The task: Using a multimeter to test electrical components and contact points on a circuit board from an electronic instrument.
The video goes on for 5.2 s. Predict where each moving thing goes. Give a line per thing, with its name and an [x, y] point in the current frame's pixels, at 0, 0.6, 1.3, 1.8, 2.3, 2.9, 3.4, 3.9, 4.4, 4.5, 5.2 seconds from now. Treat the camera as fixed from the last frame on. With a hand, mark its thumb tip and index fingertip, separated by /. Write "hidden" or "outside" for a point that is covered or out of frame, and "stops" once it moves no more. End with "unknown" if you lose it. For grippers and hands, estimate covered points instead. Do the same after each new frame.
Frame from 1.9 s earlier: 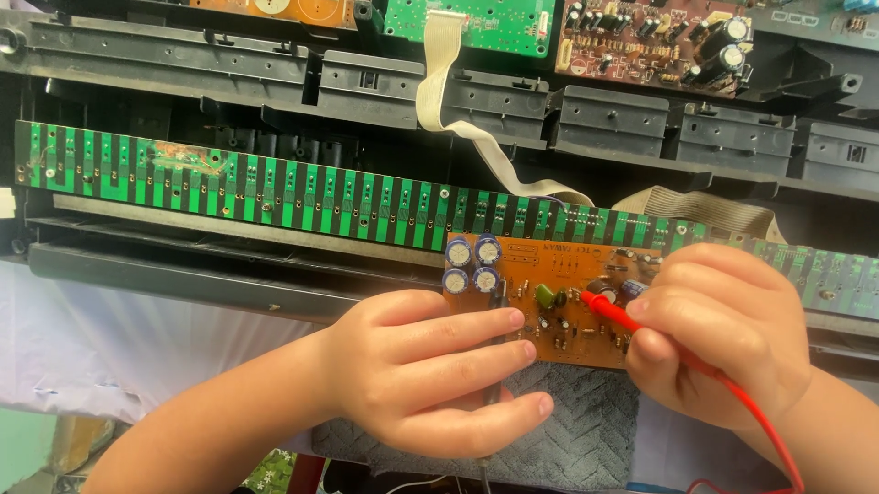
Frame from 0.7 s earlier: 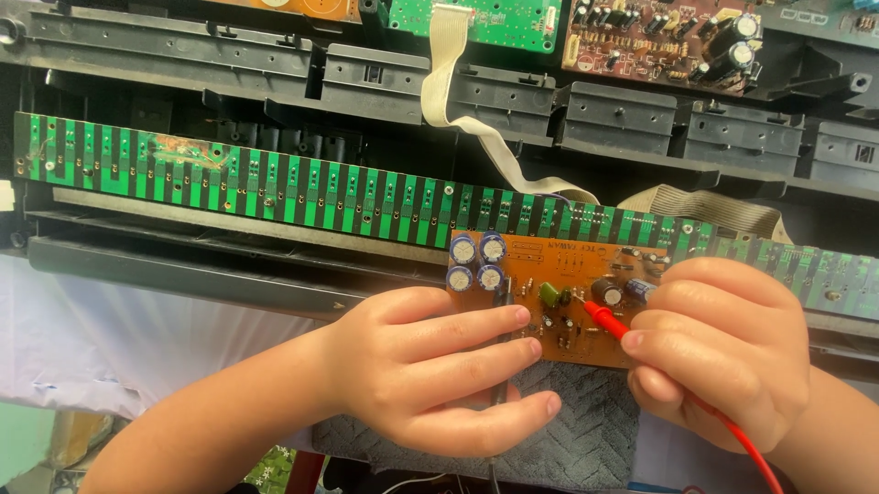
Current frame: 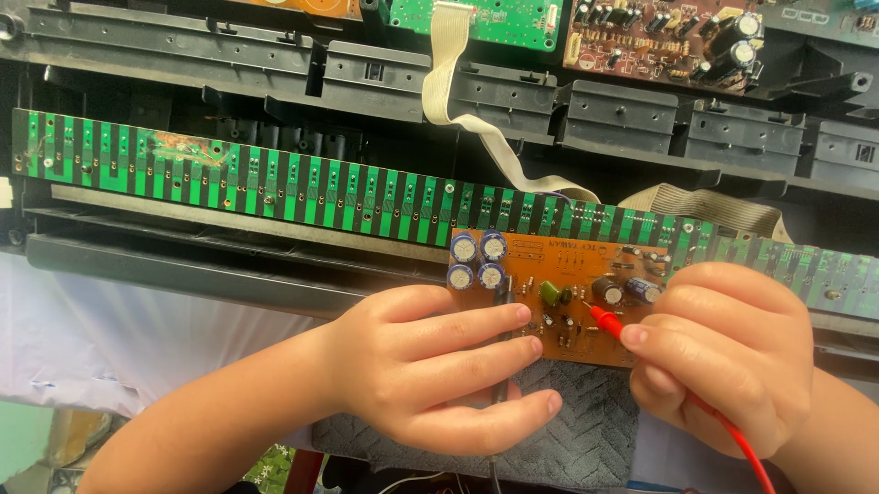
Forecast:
red multimeter probe: [613, 325] [611, 324] [617, 328] [614, 326] [620, 329] [600, 327] [622, 323] [683, 355] [642, 336] [640, 330] [642, 329]
black multimeter probe: [500, 340] [500, 339] [501, 338] [502, 339] [499, 337] [501, 340] [508, 361] [536, 332] [544, 318] [543, 317] [523, 304]
orange circuit board with blue capacitors: [559, 298] [558, 298] [558, 299] [559, 300] [556, 299] [547, 313] [551, 313] [559, 310] [564, 304] [564, 300] [563, 286]
left hand: [534, 392]/[549, 406] [530, 391]/[549, 406] [529, 391]/[549, 407] [538, 398]/[550, 407] [534, 398]/[546, 406] [515, 380]/[543, 412] [541, 421]/[549, 431] [549, 430]/[533, 421] [557, 416]/[550, 412] [545, 414]/[557, 403] [488, 395]/[517, 394]
right hand: [652, 369]/[640, 331] [651, 362]/[640, 323] [660, 375]/[654, 335] [649, 370]/[646, 329] [661, 363]/[659, 332] [625, 372]/[622, 335] [642, 381]/[649, 347] [752, 396]/[732, 367] [675, 373]/[670, 348] [677, 373]/[672, 345] [693, 363]/[677, 348]

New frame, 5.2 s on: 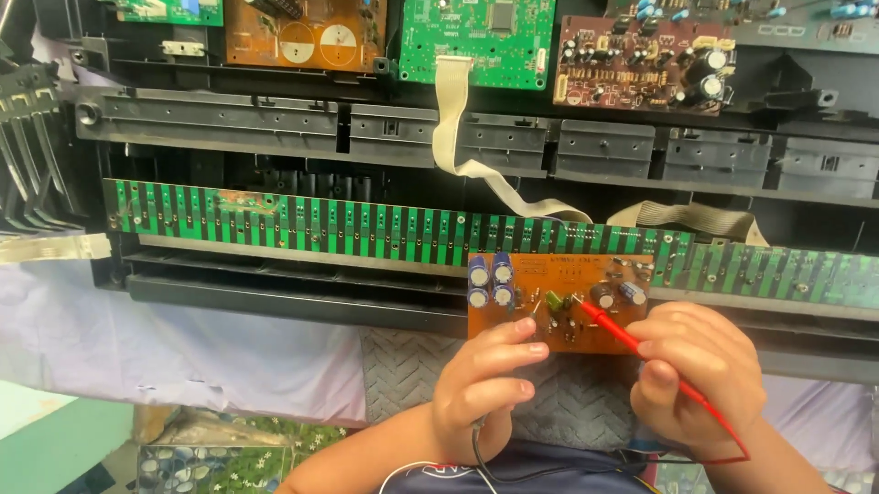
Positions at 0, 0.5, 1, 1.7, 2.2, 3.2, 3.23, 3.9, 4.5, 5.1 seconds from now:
red multimeter probe: [622, 336] [615, 342] [617, 343] [616, 343] [615, 343] [614, 344] [614, 344] [612, 344] [593, 356] [606, 361]
left hand: [503, 392]/[525, 390] [501, 374]/[519, 372] [503, 380]/[521, 377] [502, 380]/[522, 376] [502, 380]/[522, 377] [502, 380]/[522, 374] [502, 381]/[522, 374] [508, 384]/[528, 378] [510, 385]/[534, 371] [501, 400]/[526, 375]
right hand: [658, 365]/[651, 349] [644, 372]/[634, 353] [642, 377]/[635, 352] [643, 372]/[636, 350] [641, 376]/[635, 352] [639, 380]/[636, 351] [638, 380]/[635, 351] [633, 390]/[633, 357] [614, 421]/[619, 386] [631, 418]/[631, 386]

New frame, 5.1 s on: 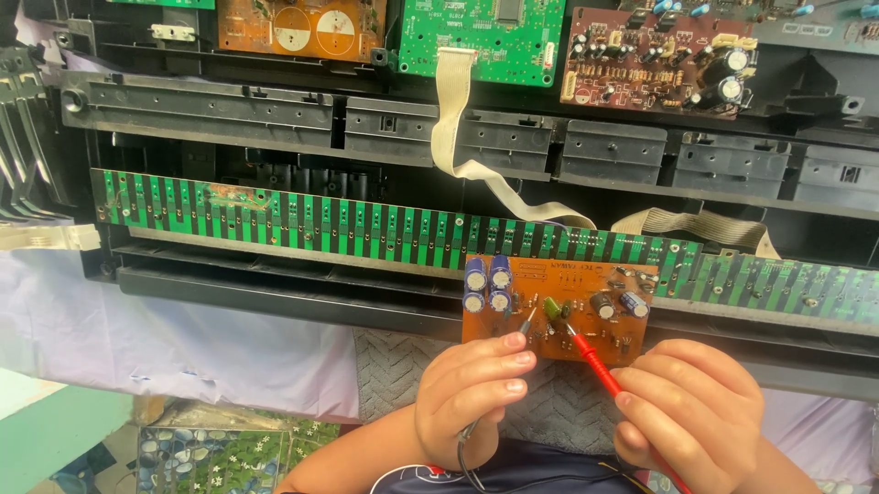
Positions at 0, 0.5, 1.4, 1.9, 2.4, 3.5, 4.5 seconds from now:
red multimeter probe: [603, 373] [602, 361] [625, 376] [610, 381] [655, 376] [637, 374] [665, 354]
black multimeter probe: [522, 331] [535, 334] [535, 348] [545, 351] [542, 347] [527, 349] [523, 346]
left hand: [493, 411]/[520, 385] [500, 407]/[530, 385] [514, 427]/[538, 404] [520, 430]/[543, 407] [515, 426]/[537, 400] [493, 425]/[521, 399] [487, 426]/[515, 400]
right hand: [626, 434]/[628, 400] [625, 412]/[622, 380] [664, 421]/[654, 395] [644, 445]/[636, 403] [723, 439]/[681, 396] [692, 434]/[663, 396] [731, 417]/[701, 374]

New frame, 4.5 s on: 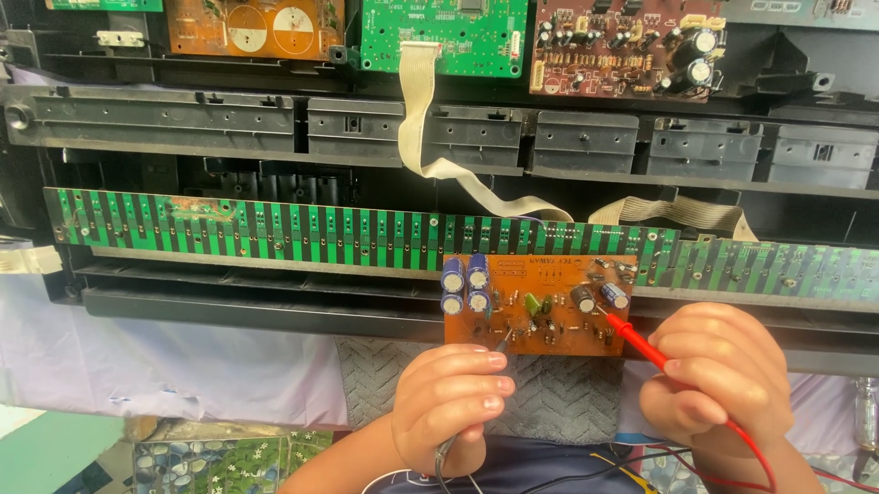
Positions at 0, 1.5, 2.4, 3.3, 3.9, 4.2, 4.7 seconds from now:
red multimeter probe: [644, 347] [691, 402] [690, 364] [673, 389] [681, 395] [663, 375] [673, 379]
black multimeter probe: [501, 347] [430, 445] [442, 459] [443, 449] [445, 441] stops
left hand: [468, 432]/[496, 403] [412, 484]/[426, 448] [436, 474]/[455, 441] [445, 463]/[471, 426] [445, 456]/[471, 419] stops
right hand: [709, 410]/[680, 365] [800, 442]/[728, 408] [778, 342]/[706, 350] [747, 416]/[693, 384] [761, 422]/[708, 397] [732, 413]/[687, 377] [756, 401]/[702, 382]

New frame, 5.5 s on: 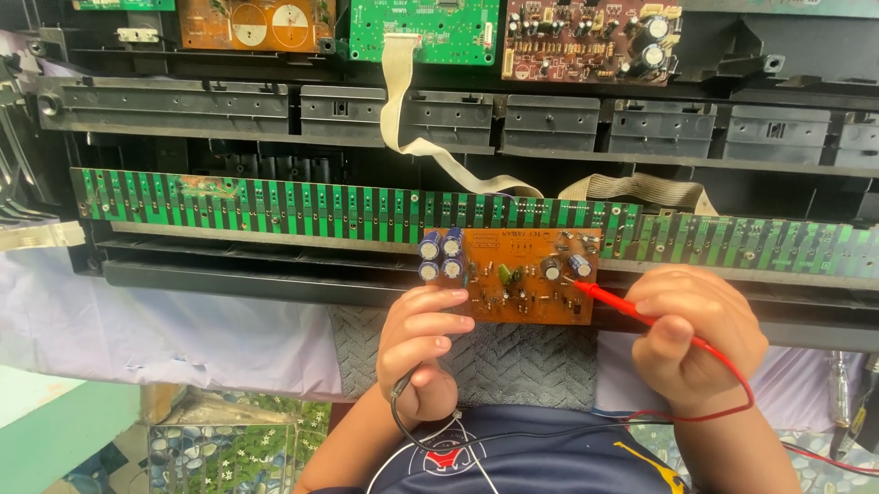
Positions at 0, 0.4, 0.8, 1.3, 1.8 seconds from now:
red multimeter probe: [618, 303] [620, 303] [647, 294] [622, 309] [621, 311]
right hand: [676, 315]/[646, 311] [684, 312]/[653, 308] [724, 309]/[687, 301] [679, 347]/[659, 320] [681, 347]/[651, 323]

